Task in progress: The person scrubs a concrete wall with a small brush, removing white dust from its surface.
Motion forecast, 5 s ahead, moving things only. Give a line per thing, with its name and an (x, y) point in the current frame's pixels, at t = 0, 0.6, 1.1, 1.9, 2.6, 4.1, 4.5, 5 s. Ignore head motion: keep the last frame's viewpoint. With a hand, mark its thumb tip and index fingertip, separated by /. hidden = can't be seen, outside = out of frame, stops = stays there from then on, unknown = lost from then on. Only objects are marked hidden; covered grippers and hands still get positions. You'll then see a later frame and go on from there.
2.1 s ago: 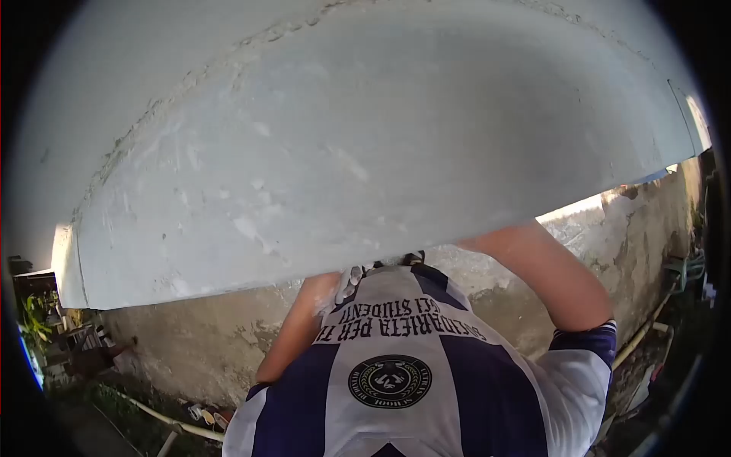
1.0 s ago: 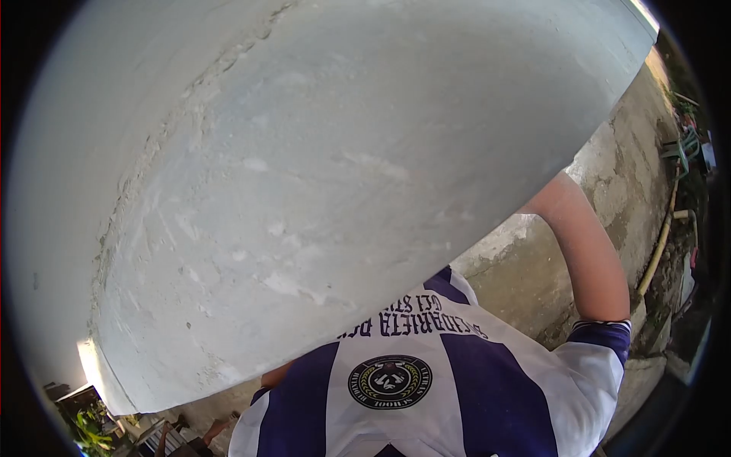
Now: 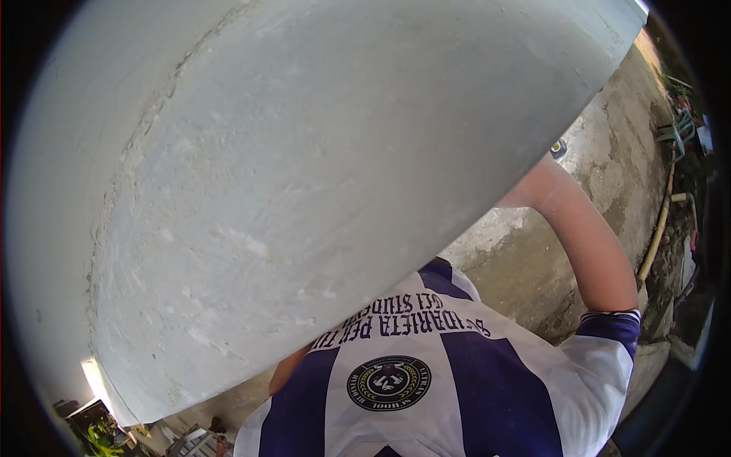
small paintbrush with yellow-orange handle: (557, 149) (557, 137) (557, 129) hidden hidden (314, 242) (331, 245) (263, 309)
left hand: (367, 272)/(377, 272) (363, 279)/(368, 275) (350, 283)/(356, 279) (301, 281)/(329, 273) (302, 284)/(328, 277) (291, 298)/(314, 288) (284, 303)/(317, 287) (286, 320)/(311, 290)
right hand: (454, 186)/(462, 165) (364, 249)/(369, 236) (456, 157)/(447, 141) (359, 213)/(347, 197) (383, 213)/(377, 203) (330, 240)/(315, 226) (346, 243)/(320, 230) (275, 313)/(278, 299)

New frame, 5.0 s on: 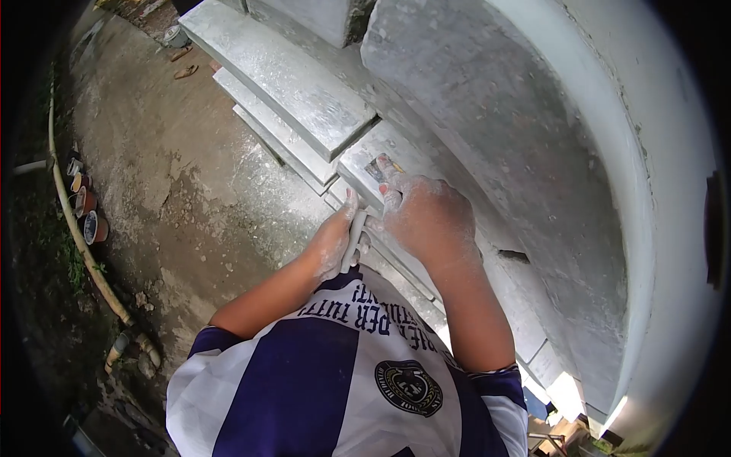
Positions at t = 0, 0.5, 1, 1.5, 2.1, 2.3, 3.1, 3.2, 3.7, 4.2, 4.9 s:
small paintbrush with yellow-orange handle: (382, 171) (444, 239) (435, 240) (422, 238) (479, 295) (479, 292) (503, 328) (507, 328) (513, 331) (518, 334) (500, 293)
folded pale sandpaper piece: (355, 238) (350, 257) hidden hidden (378, 268) (381, 269) (404, 262) (404, 260) (403, 259) (405, 265) (401, 272)
left hand: (349, 190)/(375, 210) (363, 227)/(356, 210) (368, 228)/(359, 207) (379, 227)/(367, 213) (405, 227)/(393, 225) (410, 235)/(388, 222) (423, 232)/(402, 227) (421, 231)/(400, 226) (414, 229)/(403, 223) (424, 232)/(401, 219) (426, 235)/(408, 232)
right hand: (389, 192)/(393, 189) (457, 260)/(451, 228) (448, 261)/(442, 237) (432, 261)/(429, 234) (484, 311)/(485, 291) (484, 308)/(483, 290) (509, 337)/(521, 323) (513, 333)/(524, 320) (507, 311)/(508, 304) (524, 323)/(525, 315) (513, 308)/(512, 299)

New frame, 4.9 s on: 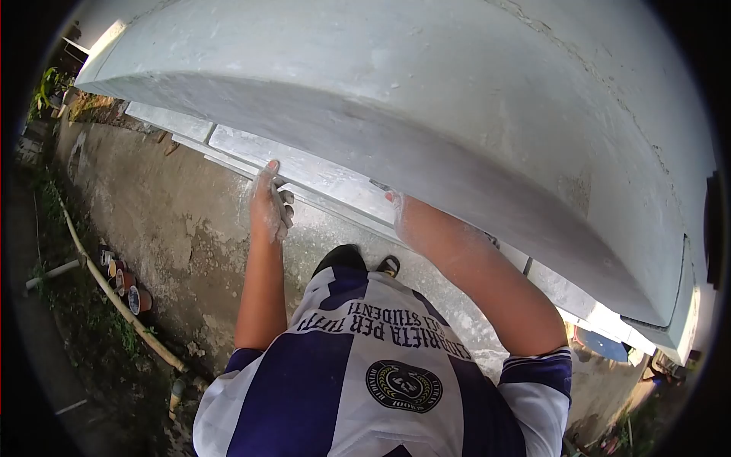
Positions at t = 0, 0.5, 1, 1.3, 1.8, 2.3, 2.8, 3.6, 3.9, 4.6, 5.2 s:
small paintbrush with yellow-orange handle: (382, 187) (397, 190) (454, 216) (449, 224) (427, 214) (386, 184) (443, 226) (428, 222) (381, 205) (381, 211) (407, 226)
folded pale sandpaper piece: (280, 208) (281, 203) (279, 213) (335, 253) (364, 255) (359, 239) (354, 224) (350, 222) stops
left hand: (271, 164)/(280, 174) (273, 160)/(279, 178) (272, 164)/(280, 170) (322, 204)/(333, 207) (361, 197)/(368, 212) (363, 202)/(361, 209) (362, 203)/(358, 212) (361, 204)/(353, 208) (361, 203)/(357, 209) stops
right hand: (410, 200)/(413, 191) (406, 204)/(404, 183) (468, 232)/(467, 210) (460, 240)/(454, 212) (438, 230)/(435, 210) (395, 199)/(400, 188) (448, 241)/(464, 230) (447, 239)/(442, 219) (404, 221)/(404, 213) (400, 229)/(410, 227) (421, 244)/(422, 235)

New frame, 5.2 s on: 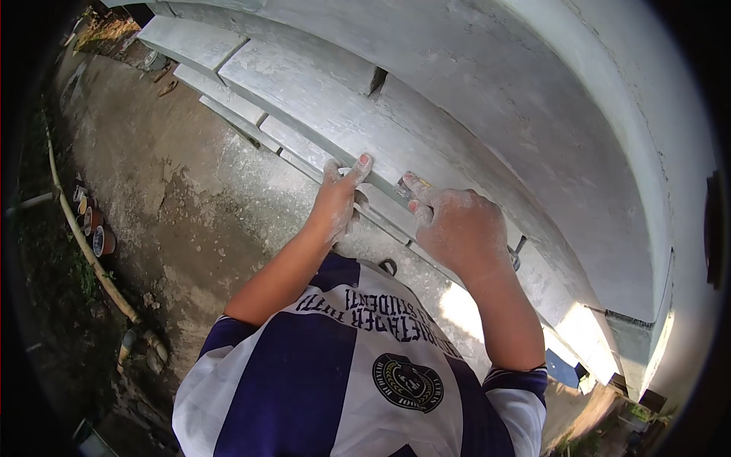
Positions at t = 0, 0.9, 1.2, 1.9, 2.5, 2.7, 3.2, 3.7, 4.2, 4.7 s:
small paintbrush with yellow-orange handle: (410, 186) (399, 164) (458, 209) (449, 184) (501, 230) (477, 208) (421, 175) (489, 238) (446, 186) (452, 188)
folded pale sandpaper piece: (347, 174) (356, 202) stops
right hand: (422, 207)/(422, 200) (421, 184)/(421, 171) (465, 222)/(472, 216) (458, 196)/(460, 184) (506, 242)/(504, 223) (484, 226)/(484, 203) (434, 189)/(429, 169) (499, 251)/(496, 230) (469, 215)/(468, 198) (467, 215)/(473, 182)

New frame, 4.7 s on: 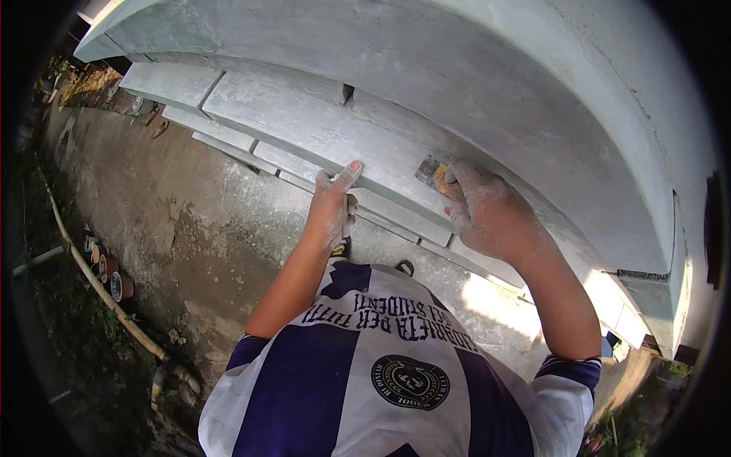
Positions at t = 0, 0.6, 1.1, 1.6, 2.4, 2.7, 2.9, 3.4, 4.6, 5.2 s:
small paintbrush with yellow-orange handle: (437, 176) (430, 187) (435, 192) (437, 200) (451, 205) (497, 232) (458, 213) (496, 241) (523, 223) (492, 206)
right hand: (457, 200)/(457, 166) (451, 208)/(449, 176) (447, 213)/(470, 204) (447, 220)/(474, 217) (467, 221)/(486, 220) (505, 246)/(523, 246) (472, 229)/(491, 227) (508, 257)/(522, 255) (537, 241)/(527, 219) (511, 225)/(503, 201)

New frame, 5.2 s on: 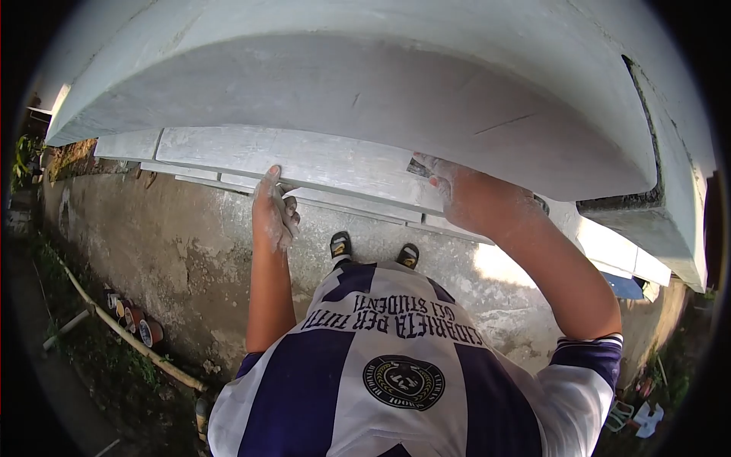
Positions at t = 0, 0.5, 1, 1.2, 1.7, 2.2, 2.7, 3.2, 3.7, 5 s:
small paintbrush with yellow-orange handle: (421, 168) (406, 167) (361, 153) (429, 168) (380, 159) (394, 178) (317, 161) (414, 199) (437, 210) (371, 161)
right hand: (448, 182)/(436, 159) (433, 184)/(418, 157) (381, 169)/(369, 149) (449, 180)/(435, 156) (405, 173)/(397, 151) (419, 193)/(407, 177) (338, 176)/(328, 158) (434, 213)/(418, 192) (456, 230)/(444, 211) (395, 176)/(394, 157)

